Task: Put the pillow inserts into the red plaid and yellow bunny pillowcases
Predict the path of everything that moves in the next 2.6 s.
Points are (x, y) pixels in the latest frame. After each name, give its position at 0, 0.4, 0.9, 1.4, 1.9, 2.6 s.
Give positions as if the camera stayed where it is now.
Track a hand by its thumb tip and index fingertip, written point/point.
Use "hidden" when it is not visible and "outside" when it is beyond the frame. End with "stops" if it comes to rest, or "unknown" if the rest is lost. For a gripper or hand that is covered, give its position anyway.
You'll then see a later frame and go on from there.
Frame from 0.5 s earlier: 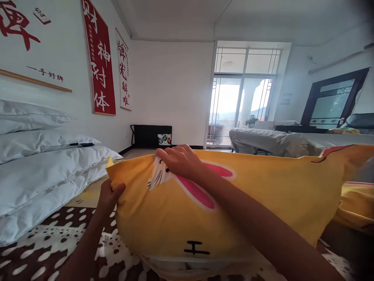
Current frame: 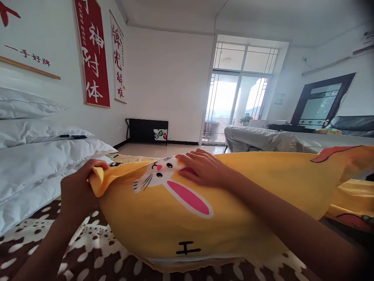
pillow in yellow bunny pillowcase: (213, 207) (214, 209) (213, 209) (215, 205) (181, 202) (194, 198)
right hand: (180, 172)/(177, 161) (187, 173)/(184, 170) (180, 169)/(176, 170) (183, 153)/(178, 152) (180, 246)/(172, 223) (171, 172)/(173, 175)

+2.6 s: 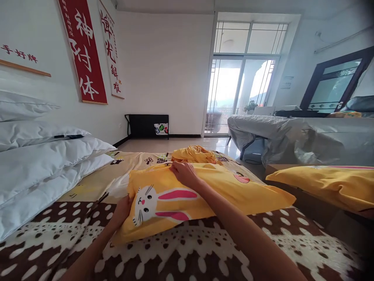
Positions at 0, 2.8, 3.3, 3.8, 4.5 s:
pillow in yellow bunny pillowcase: (196, 195) (191, 196) (190, 210) (198, 202) (200, 228)
left hand: (138, 197)/(134, 203) (139, 193)/(137, 200) (160, 197)/(160, 187) (169, 158)/(162, 167) (168, 182)/(166, 185)
right hand: (170, 169)/(172, 172) (260, 206)/(254, 208) (227, 194)/(222, 186) (214, 155)/(215, 163) (217, 191)/(216, 190)

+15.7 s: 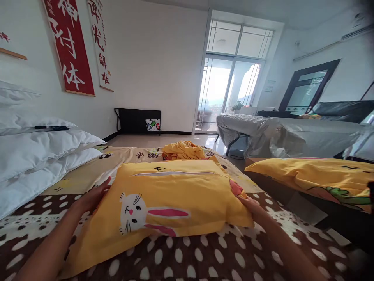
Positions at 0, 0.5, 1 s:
pillow in yellow bunny pillowcase: (168, 200) (100, 178) (157, 165)
right hand: (234, 195)/(233, 195) (214, 143)/(213, 138) (189, 169)/(180, 177)

